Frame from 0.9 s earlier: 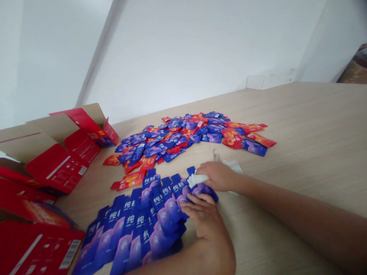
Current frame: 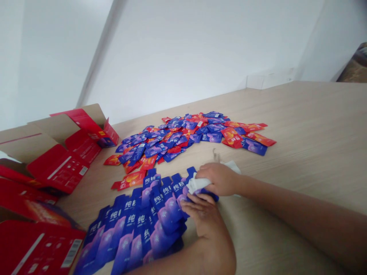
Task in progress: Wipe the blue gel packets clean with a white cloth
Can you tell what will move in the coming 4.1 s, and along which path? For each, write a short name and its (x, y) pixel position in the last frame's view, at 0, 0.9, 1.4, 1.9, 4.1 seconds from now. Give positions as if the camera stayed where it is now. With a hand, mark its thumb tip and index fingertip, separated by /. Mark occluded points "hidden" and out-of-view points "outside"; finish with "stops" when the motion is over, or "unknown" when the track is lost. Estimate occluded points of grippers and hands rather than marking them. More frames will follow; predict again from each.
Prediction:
white cloth: (200, 184) (202, 172) (202, 173) (200, 175) (209, 144)
blue gel packet: (202, 191) (200, 186) (201, 185) (204, 185) (189, 189)
left hand: (201, 209)/(197, 197) (201, 209)/(197, 196) (198, 206)/(195, 196) (199, 208)/(197, 195) (181, 202)/(185, 197)
right hand: (205, 187)/(199, 182) (208, 176)/(204, 171) (207, 177)/(202, 173) (206, 180)/(200, 175) (213, 148)/(210, 144)

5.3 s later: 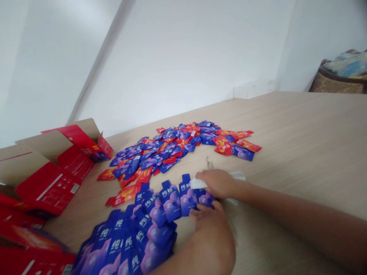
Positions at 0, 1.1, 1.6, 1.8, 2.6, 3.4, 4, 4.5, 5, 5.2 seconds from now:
white cloth: (200, 183) (198, 185) (198, 186) (197, 206) (200, 186) (200, 195) (200, 189) stops
blue gel packet: (204, 198) (201, 199) (201, 200) (198, 188) (201, 199) stops
left hand: (229, 249)/(213, 203) (208, 221)/(203, 209) (209, 222)/(203, 211) (211, 222)/(208, 209) (209, 224)/(207, 212) (207, 221)/(201, 213) stops
right hand: (206, 190)/(199, 180) (205, 192)/(198, 183) (204, 192)/(198, 185) (204, 207)/(198, 200) (207, 190)/(201, 183) (205, 200)/(200, 193) (206, 194)/(200, 188) (206, 193)/(200, 186) (205, 193)/(199, 186) (205, 196)/(199, 188)

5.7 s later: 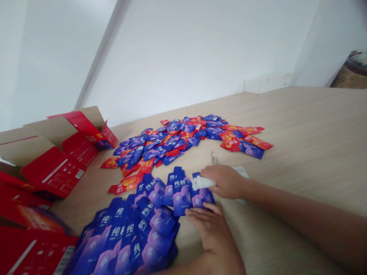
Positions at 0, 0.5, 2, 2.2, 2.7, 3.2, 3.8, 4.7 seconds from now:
white cloth: (204, 183) (202, 184) (203, 183) (198, 202) (198, 205) (198, 205) (199, 200) (200, 196)
blue gel packet: (202, 196) (202, 197) (201, 195) (196, 183) stops
left hand: (211, 220)/(209, 207) (207, 218)/(202, 208) stops
right hand: (208, 190)/(204, 182) (207, 191)/(201, 182) (210, 189)/(202, 180) (206, 203)/(200, 196) (205, 204)/(199, 197) (204, 202)/(200, 197) (205, 200)/(199, 198) (205, 197)/(199, 191)

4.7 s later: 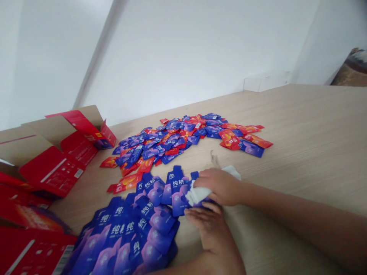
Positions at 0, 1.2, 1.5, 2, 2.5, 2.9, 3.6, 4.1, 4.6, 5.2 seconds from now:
white cloth: (198, 195) (198, 189) (205, 168) (244, 142) (241, 148) (238, 156) (220, 181) (215, 192) (213, 188) (198, 174)
blue gel packet: (195, 180) (199, 198) (199, 192) (199, 192) (200, 192) (200, 192) (200, 192) (193, 189) (186, 186) (185, 188)
blue gel packet: (252, 149) (252, 149) (252, 149) (242, 150) (232, 151) (224, 151) (220, 194) hidden hidden (200, 190)
right hand: (204, 196)/(198, 190) (206, 191)/(199, 186) (210, 170)/(203, 162) (243, 148)/(244, 143) unknown

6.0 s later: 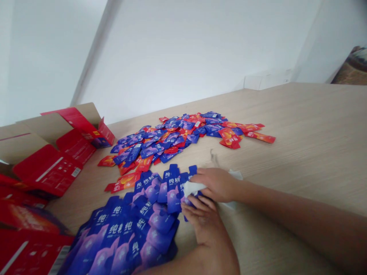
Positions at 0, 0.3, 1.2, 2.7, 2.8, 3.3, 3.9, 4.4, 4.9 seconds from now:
white cloth: (194, 188) (198, 175) (191, 175) (192, 168) (189, 178) (189, 176) (188, 182) stops
blue gel packet: (196, 191) (198, 187) (195, 187) (195, 184) (193, 186) stops
left hand: (202, 210)/(198, 199) (201, 213)/(198, 198) (197, 208)/(195, 193) (199, 206)/(197, 190) (199, 206)/(197, 190) (197, 204)/(196, 191) (197, 206)/(194, 193) (196, 206)/(195, 193) (195, 204)/(195, 193)
right hand: (202, 191)/(194, 185) (204, 180)/(197, 173) (197, 181)/(190, 174) (197, 176)/(190, 165) (196, 181)/(188, 170) (197, 179)/(190, 174) (196, 182)/(191, 179) (196, 184)/(189, 179) (196, 181)/(188, 176)

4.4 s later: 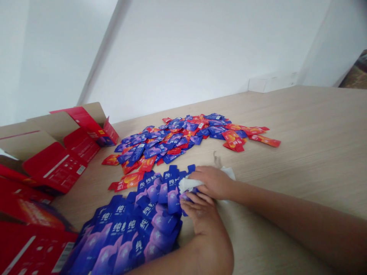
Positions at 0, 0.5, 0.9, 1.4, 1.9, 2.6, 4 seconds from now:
white cloth: (190, 184) (190, 182) (195, 170) (197, 170) (197, 173) (195, 173) (192, 161)
blue gel packet: (194, 189) (195, 188) (196, 185) (197, 186) (197, 186) (196, 184) (197, 181)
left hand: (199, 208)/(197, 195) (198, 206)/(197, 195) (199, 206)/(196, 195) (200, 208)/(196, 194) (200, 209)/(197, 194) (198, 206)/(194, 193) (192, 195)/(194, 185)
right hand: (199, 186)/(192, 180) (199, 183)/(191, 178) (200, 176)/(194, 169) (202, 175)/(197, 168) (202, 177)/(198, 172) (201, 179)/(194, 172) (196, 167)/(193, 162)

